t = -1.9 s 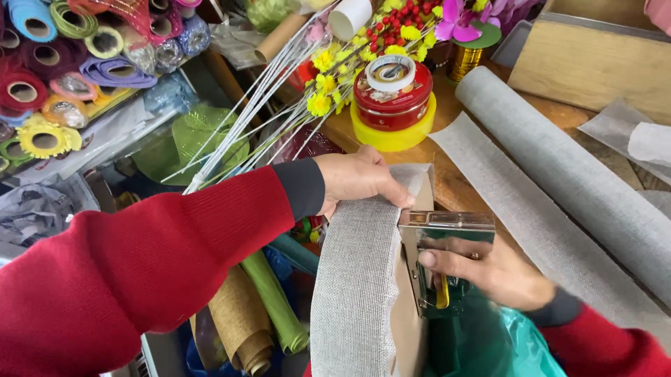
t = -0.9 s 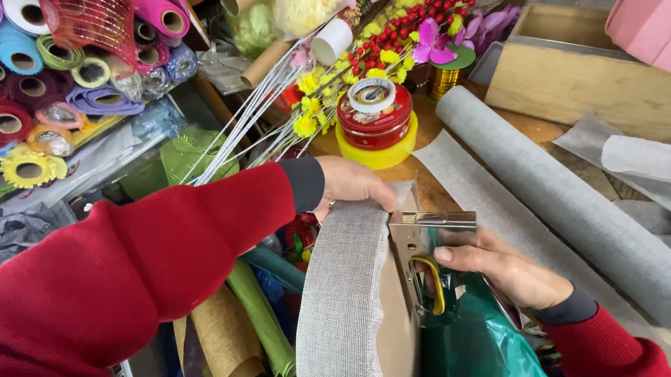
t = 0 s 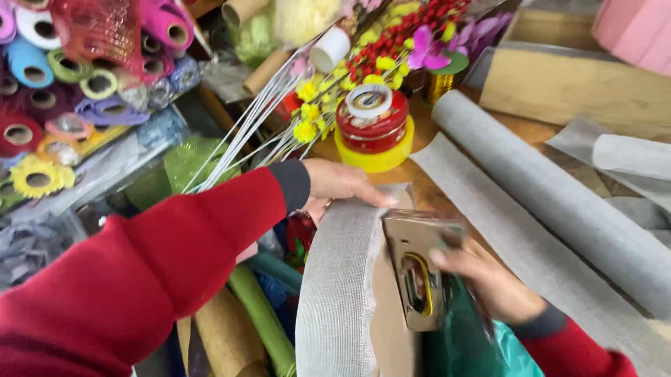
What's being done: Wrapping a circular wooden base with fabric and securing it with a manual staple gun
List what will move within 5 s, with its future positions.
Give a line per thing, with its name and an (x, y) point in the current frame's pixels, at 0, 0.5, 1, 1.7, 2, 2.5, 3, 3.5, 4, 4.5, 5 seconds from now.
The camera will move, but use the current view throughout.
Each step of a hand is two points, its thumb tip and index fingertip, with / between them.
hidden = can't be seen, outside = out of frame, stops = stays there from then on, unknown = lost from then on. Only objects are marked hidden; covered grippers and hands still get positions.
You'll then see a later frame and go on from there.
round wooden base wrapped in grey fabric: (354, 288) (363, 273) (348, 344) (348, 341) (354, 338) (354, 341) (353, 339) (375, 317) (373, 332) (364, 338) (362, 333)
metal staple gun: (425, 262) (485, 311) outside outside outside outside (426, 376) (521, 360) (510, 376) outside (446, 373)
left hand: (395, 199)/(385, 215) (399, 201)/(371, 178) (398, 283)/(361, 226) (395, 292)/(353, 235) (403, 288)/(358, 234) (407, 293)/(363, 235) (398, 285)/(357, 238) (420, 234)/(386, 191) (424, 294)/(390, 204) (416, 321)/(385, 214) (409, 315)/(380, 214)
right hand: (434, 261)/(418, 241) (480, 356)/(480, 331) outside/(490, 357) outside outside outside outside/(386, 360) outside outside/(487, 337) outside outside

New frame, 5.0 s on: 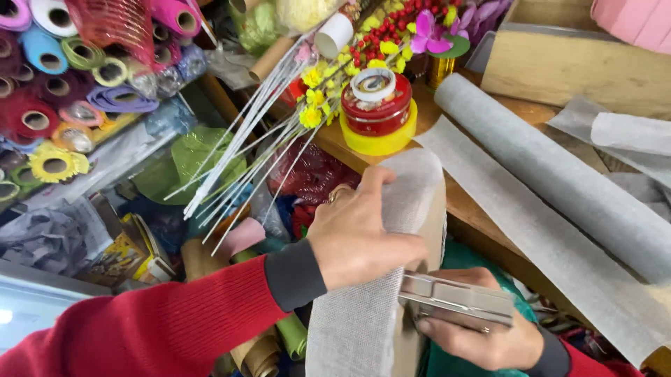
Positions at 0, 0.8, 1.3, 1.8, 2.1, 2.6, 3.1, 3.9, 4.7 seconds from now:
round wooden base wrapped in grey fabric: (377, 272) (384, 252) (383, 287) (386, 287) (400, 284) (395, 268) (397, 272) (392, 279) (366, 293)
metal staple gun: (453, 304) (449, 326) (507, 340) (485, 336) (499, 351) (472, 346) (519, 307) (476, 295) (511, 326)
left hand: (421, 250)/(391, 172) (424, 190)/(397, 156) (439, 263)/(408, 185) (447, 271)/(413, 189) (480, 273)/(429, 175) (452, 201)/(405, 164) (456, 224)/(408, 169) (453, 229)/(412, 171) (358, 233)/(354, 189)
right hand: (416, 318)/(430, 319) (461, 347)/(433, 318) (491, 376)/(490, 360) (438, 359)/(451, 351) (456, 374)/(452, 353) (456, 358)/(436, 337) (517, 354)/(485, 280) (444, 316)/(454, 322) (495, 348)/(490, 283)

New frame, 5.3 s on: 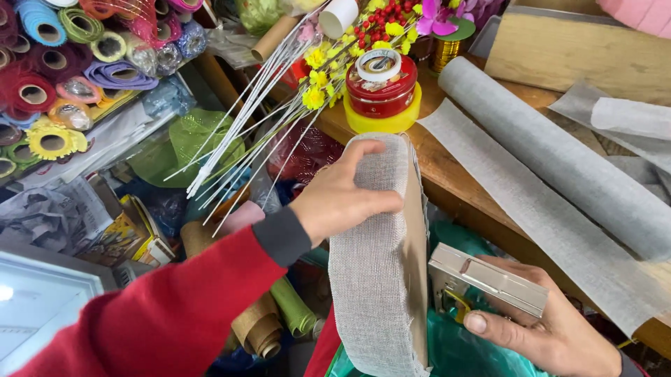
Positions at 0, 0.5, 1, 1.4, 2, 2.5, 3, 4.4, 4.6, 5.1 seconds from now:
round wooden base wrapped in grey fabric: (380, 254) (379, 241) (367, 223) (363, 223) (376, 230) (372, 224) (369, 223) (381, 219) (376, 224) (382, 218)
metal staple gun: (482, 288) (437, 243) (427, 236) (414, 236) (459, 235) (431, 226) (413, 226) (439, 216) (430, 226) (472, 218)
left hand: (395, 205)/(385, 152) (392, 210)/(379, 151) (383, 203)/(376, 150) (377, 197)/(370, 151) (396, 179)/(377, 147) (397, 185)/(373, 149) (386, 185)/(369, 147) (407, 157)/(393, 139) (404, 156)/(390, 138) (409, 154)/(392, 133)
right hand: (464, 317)/(437, 274) (436, 275)/(454, 265) (406, 258)/(425, 253) (401, 258)/(407, 256) (451, 262)/(428, 240) (415, 245)/(416, 243) (396, 239)/(407, 244) (427, 229)/(401, 199) (416, 239)/(415, 244) (481, 223)/(450, 206)

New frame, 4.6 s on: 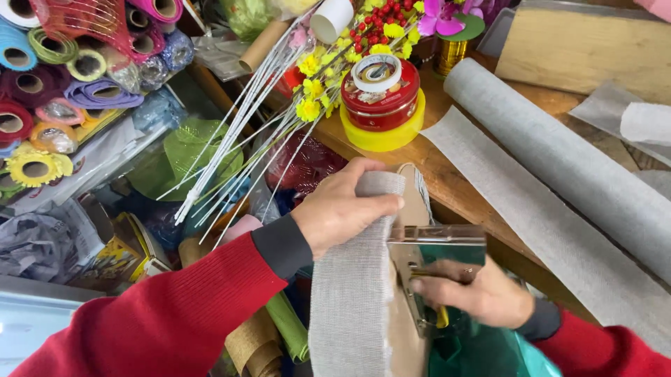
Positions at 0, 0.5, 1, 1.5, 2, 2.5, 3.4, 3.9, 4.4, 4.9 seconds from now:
round wooden base wrapped in grey fabric: (369, 279) (377, 270) (375, 266) (368, 266) (360, 268) (378, 260) (375, 257) (366, 261) (356, 271) (322, 266)
metal staple gun: (435, 270) (484, 267) (453, 255) (436, 251) (426, 250) (506, 272) (445, 244) (438, 236) (435, 242) outside
left hand: (401, 201)/(385, 171) (405, 200)/(388, 162) (412, 201)/(399, 200) (409, 206)/(394, 211) (404, 201)/(382, 207) (426, 163)/(407, 179) (416, 198)/(404, 202) (412, 193)/(397, 189) (426, 144)/(417, 129) (326, 203)/(309, 157)
right hand: (418, 287)/(417, 289) (495, 278)/(458, 247) (464, 258)/(424, 227) (432, 250)/(407, 222) (412, 249)/(403, 232) (485, 252)/(466, 221) (448, 228)/(418, 205) (423, 220)/(400, 200) (424, 223)/(420, 238) outside

